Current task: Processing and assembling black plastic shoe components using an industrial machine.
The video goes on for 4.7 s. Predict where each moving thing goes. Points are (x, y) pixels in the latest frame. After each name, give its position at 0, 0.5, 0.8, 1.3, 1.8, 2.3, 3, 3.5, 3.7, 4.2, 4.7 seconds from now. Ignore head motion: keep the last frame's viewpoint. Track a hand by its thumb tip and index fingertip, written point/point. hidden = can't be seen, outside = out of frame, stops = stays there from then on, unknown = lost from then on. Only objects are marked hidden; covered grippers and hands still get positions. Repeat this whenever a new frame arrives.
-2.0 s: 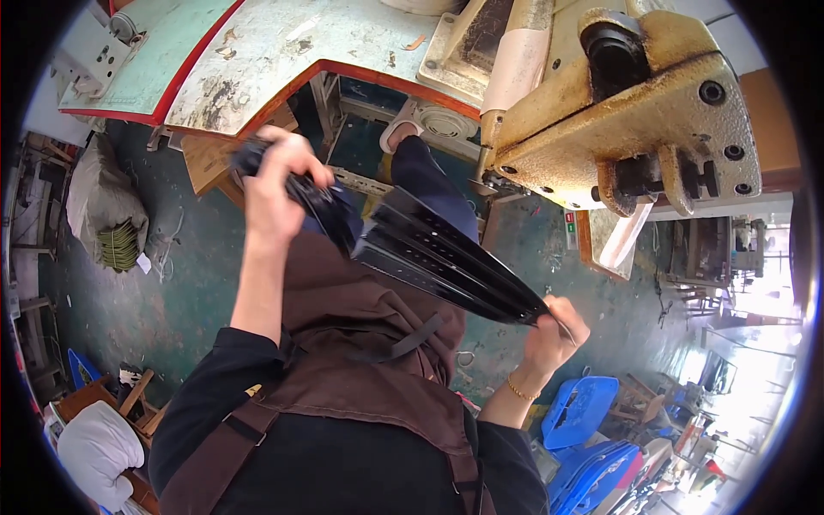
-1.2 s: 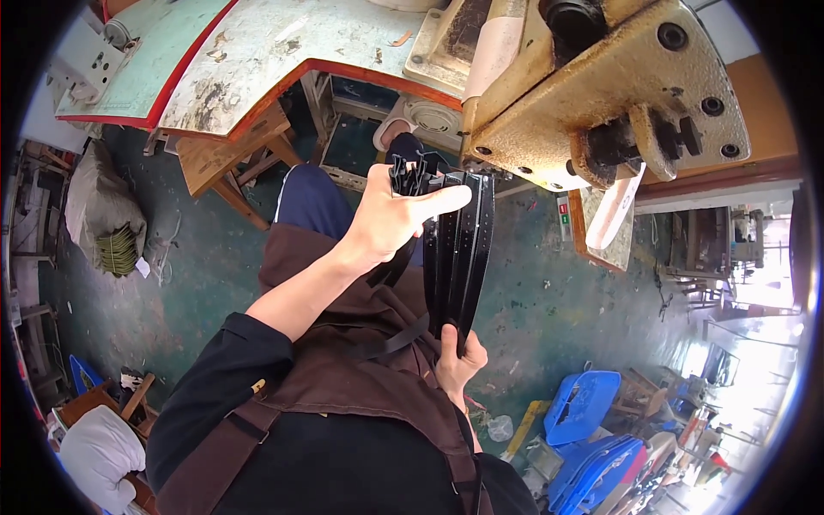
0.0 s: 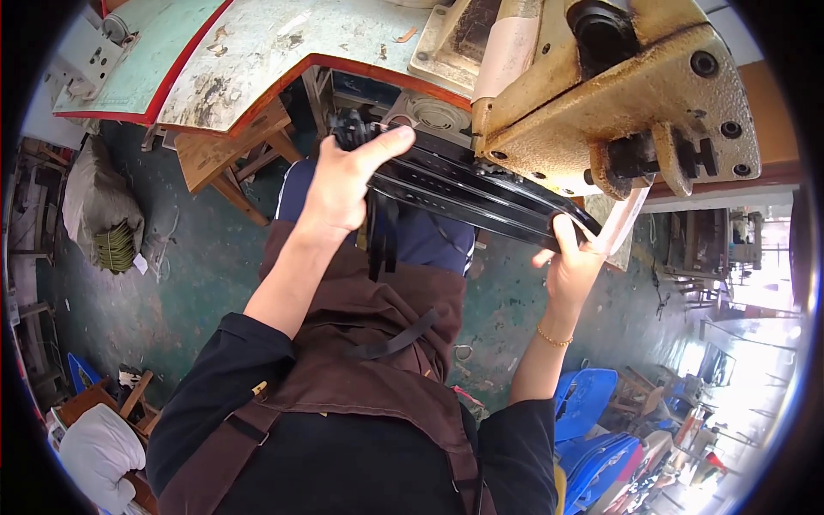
bundle of glossy black straps: (444, 180) (364, 158) (357, 210) (474, 249) (457, 236) (488, 220) (454, 180) (387, 155) (379, 151) (365, 149) (338, 191)
left hand: (401, 139)/(398, 138) (282, 122)/(283, 120) (240, 133)/(240, 133) (464, 228)/(459, 212) (467, 198)/(457, 210) (473, 194)/(460, 208) (410, 137)/(410, 144) (318, 113)/(321, 116) (305, 108)/(309, 111) (278, 112)/(284, 111) (227, 118)/(234, 114)
right hand: (562, 218)/(566, 205) (469, 202)/(470, 194) (508, 275)/(504, 264) (514, 348)/(524, 340) (450, 334)/(458, 324) (564, 295)/(570, 285) (576, 222)/(600, 193) (512, 201)/(525, 177) (499, 197)/(519, 174) (468, 199)/(504, 171) (445, 252)/(466, 235)

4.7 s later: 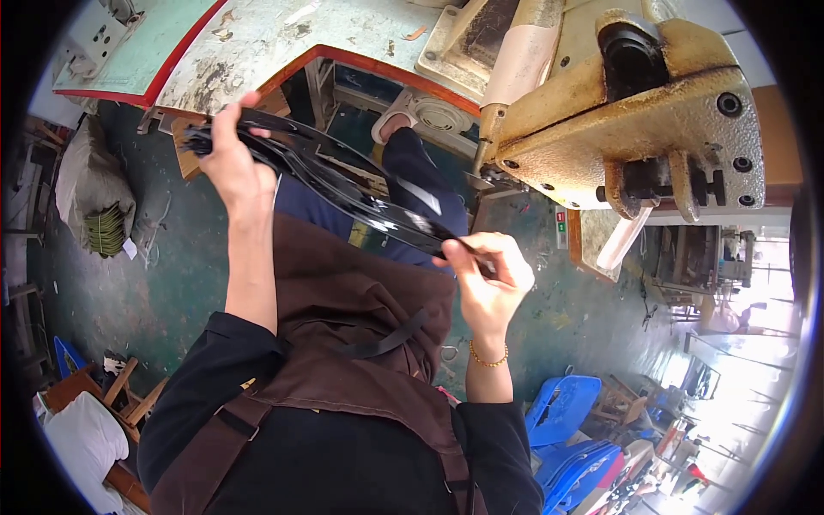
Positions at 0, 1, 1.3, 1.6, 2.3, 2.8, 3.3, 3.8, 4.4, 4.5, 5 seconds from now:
bundle of glossy black straps: (341, 187) (451, 243) (463, 243) (458, 238) (493, 198) (463, 178) (394, 160) (362, 155) (235, 138) (198, 152) (296, 220)
small set of black straps: hidden hidden hidden hidden hidden hidden hidden hidden (621, 182) (621, 182) (640, 208)
left hand: (231, 104)/(240, 100) (460, 215)/(457, 217) (476, 210)/(471, 217) (471, 201)/(464, 209) (478, 192)/(474, 204) (435, 155)/(434, 159) (342, 118)/(347, 121) (301, 108)/(304, 108) (161, 124)/(169, 98) (149, 128)/(159, 106) (303, 167)/(310, 159)
right hand: (445, 255)/(467, 240) (442, 346)/(452, 336) (440, 341)/(448, 329) (444, 337)/(450, 326) (589, 261)/(596, 252) (575, 242)/(592, 223) (530, 213)/(549, 191) (493, 196)/(520, 189) (559, 209)/(562, 212) (622, 203)/(616, 209) (627, 232)/(630, 235)

